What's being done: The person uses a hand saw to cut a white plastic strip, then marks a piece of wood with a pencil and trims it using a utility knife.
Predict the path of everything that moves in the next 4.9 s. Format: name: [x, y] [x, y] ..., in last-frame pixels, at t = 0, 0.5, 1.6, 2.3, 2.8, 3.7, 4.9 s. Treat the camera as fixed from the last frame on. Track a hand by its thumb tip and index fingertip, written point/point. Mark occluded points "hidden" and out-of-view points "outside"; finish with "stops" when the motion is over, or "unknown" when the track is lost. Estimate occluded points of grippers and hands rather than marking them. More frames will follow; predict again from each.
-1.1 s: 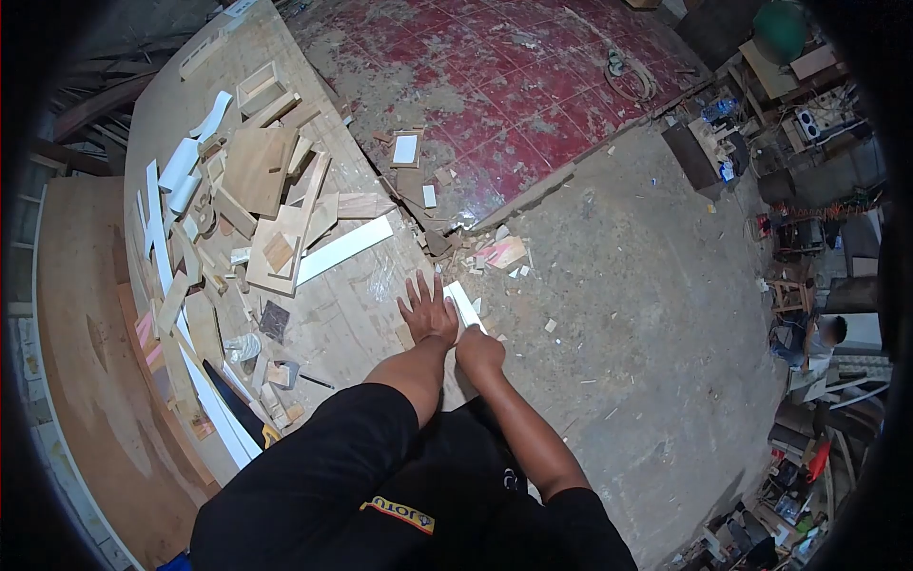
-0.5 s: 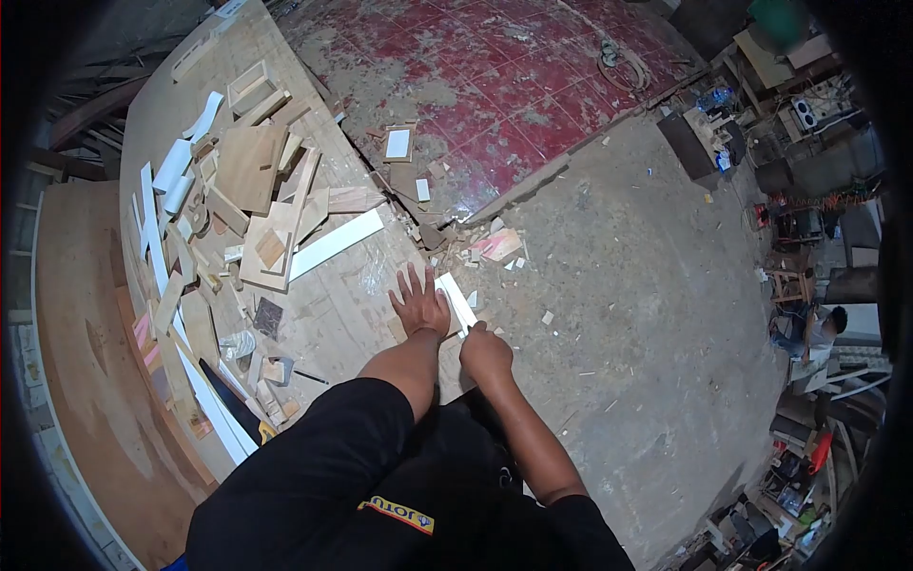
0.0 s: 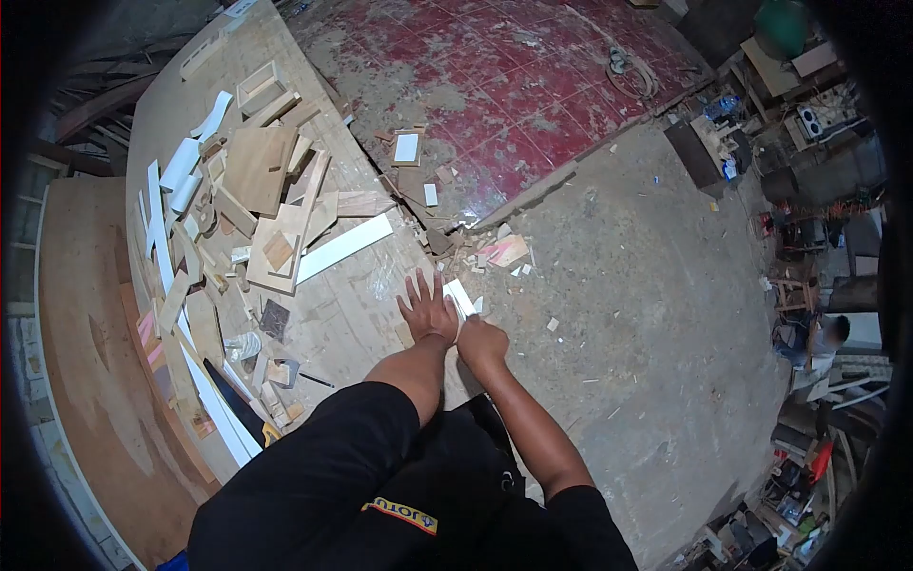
utility knife: [462, 323] [459, 341] [458, 342] [457, 312] [457, 309] [456, 311] [459, 326]
right hand: [468, 329]/[473, 327] [471, 333]/[475, 333] [471, 338]/[476, 340] [463, 323]/[468, 325] [463, 324]/[466, 325] [463, 333]/[469, 332] [461, 346]/[467, 346]

